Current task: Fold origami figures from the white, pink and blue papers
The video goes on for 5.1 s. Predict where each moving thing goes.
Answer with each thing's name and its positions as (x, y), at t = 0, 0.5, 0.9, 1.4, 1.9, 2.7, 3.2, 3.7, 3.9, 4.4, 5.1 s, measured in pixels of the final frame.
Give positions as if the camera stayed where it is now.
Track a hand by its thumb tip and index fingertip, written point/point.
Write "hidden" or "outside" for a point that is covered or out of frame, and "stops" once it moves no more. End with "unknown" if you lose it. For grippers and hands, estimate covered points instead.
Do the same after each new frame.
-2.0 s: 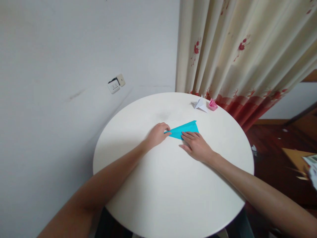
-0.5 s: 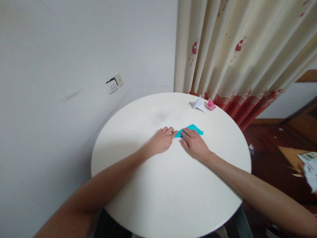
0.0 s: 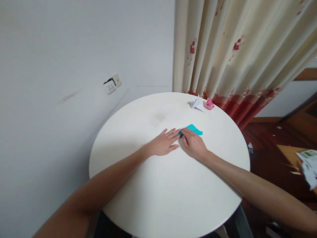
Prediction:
blue paper airplane: (188, 132) (188, 132) (187, 132) (184, 125) (182, 124) (178, 127) (176, 116) (168, 104) (167, 106) (163, 105) (154, 111)
right hand: (182, 138)/(180, 131) (192, 142)/(197, 129) (193, 135)/(194, 123) (176, 132)/(177, 122) (175, 131)/(172, 122) (168, 139)/(166, 129) (172, 129)/(170, 120) (165, 130)/(166, 135) (167, 130)/(167, 137) (165, 130)/(167, 138) (162, 139)/(163, 144)

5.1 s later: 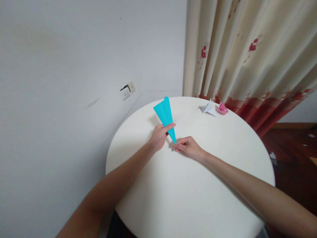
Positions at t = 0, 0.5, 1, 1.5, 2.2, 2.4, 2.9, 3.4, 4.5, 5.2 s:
blue paper airplane: (166, 117) (175, 119) (168, 124) (180, 119) (188, 129) (190, 131) (186, 125) (206, 113) (190, 120) (191, 121)
left hand: (175, 124)/(173, 127) (183, 132)/(183, 137) (157, 112)/(162, 116) (183, 133)/(181, 137) (190, 141)/(189, 145) (191, 145)/(190, 148) (187, 138)/(187, 142) (188, 140)/(188, 144) (184, 133)/(185, 131) (186, 136)/(184, 132)
right hand: (174, 145)/(174, 150) (178, 136)/(178, 144) (175, 141)/(177, 149) (182, 130)/(182, 138) (194, 123)/(196, 131) (203, 117)/(204, 124) (190, 127)/(191, 135) (203, 118)/(205, 125) (188, 129)/(188, 136) (187, 131)/(187, 135)

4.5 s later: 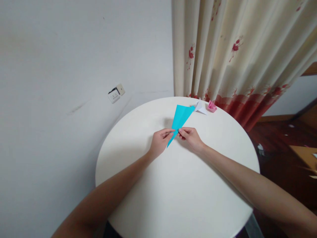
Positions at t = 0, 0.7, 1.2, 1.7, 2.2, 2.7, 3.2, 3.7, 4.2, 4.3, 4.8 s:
blue paper airplane: (180, 120) (181, 121) (186, 121) (186, 121) (186, 124) (189, 129) (183, 122) (188, 119) (200, 112) (196, 114) (185, 122)
left hand: (175, 134)/(175, 131) (176, 136)/(175, 133) (180, 138)/(178, 136) (180, 139)/(181, 142) (180, 140)/(181, 143) (180, 143)/(180, 147) (179, 137)/(180, 141) (182, 139)/(181, 144) (179, 138)/(180, 143) (177, 134)/(179, 140) (179, 137)/(178, 141)
right hand: (179, 129)/(178, 136) (177, 132)/(177, 135) (179, 129)/(181, 134) (179, 129)/(182, 135) (182, 126)/(185, 130) (201, 112)/(199, 116) (176, 130)/(178, 137) (180, 127)/(181, 132) (191, 119)/(191, 121) (188, 121)/(188, 124) (177, 132)/(179, 136)

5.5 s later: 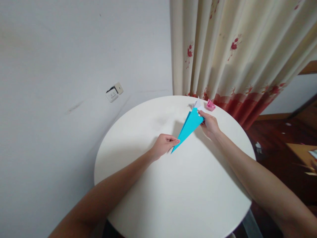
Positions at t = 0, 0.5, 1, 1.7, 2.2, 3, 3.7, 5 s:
blue paper airplane: (189, 126) (178, 117) (180, 117) (188, 119) (189, 116) (188, 118) (185, 126) (198, 114)
left hand: (181, 141)/(179, 144) (175, 131)/(176, 135) (176, 131)/(177, 135) (175, 131)/(179, 138) (178, 132)/(178, 142) (178, 133)/(180, 141) (178, 137)/(179, 144) (175, 134)/(178, 137)
right hand: (200, 111)/(200, 113) (179, 125)/(180, 128) (178, 128)/(178, 131) (179, 130)/(178, 135) (178, 128)/(179, 133) (180, 126)/(181, 132) (196, 113)/(194, 121) (188, 120)/(187, 123)

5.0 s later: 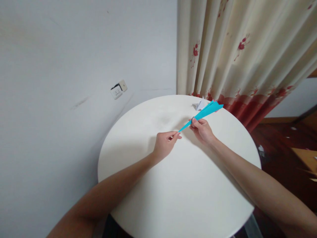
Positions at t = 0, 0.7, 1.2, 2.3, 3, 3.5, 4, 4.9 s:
blue paper airplane: (203, 114) (205, 113) (204, 115) (184, 121) (199, 114) (187, 121) (188, 129) (187, 119)
left hand: (179, 134)/(181, 137) (178, 135)/(180, 135) (179, 134)/(178, 132) (186, 136)/(186, 141) (188, 142)/(188, 147) (185, 135)/(186, 140) (188, 141)/(188, 145) (184, 134)/(184, 138)
right hand: (193, 119)/(191, 122) (195, 118)/(196, 123) (193, 121)/(192, 125) (179, 130)/(184, 138) (193, 118)/(199, 124) (181, 128)/(188, 135) (192, 118)/(197, 125) (182, 129)/(176, 130)

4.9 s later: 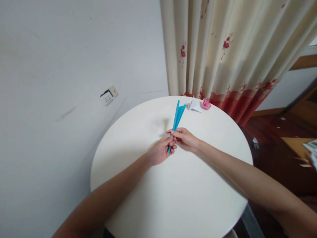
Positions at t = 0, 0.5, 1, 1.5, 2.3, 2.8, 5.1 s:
blue paper airplane: (176, 122) (175, 121) (174, 127) (172, 135) (172, 137) (174, 136) (177, 104)
left hand: (174, 136)/(175, 140) (173, 134)/(178, 138) (173, 136)/(174, 141) (170, 139)/(169, 145) (163, 132)/(163, 140) (163, 132)/(164, 140) (161, 131)/(161, 139)
right hand: (171, 132)/(167, 134) (173, 128)/(176, 136) (176, 132)/(180, 138) (175, 139)/(178, 144) (173, 144)/(175, 147) (176, 142)/(178, 145) (176, 107)/(178, 108)

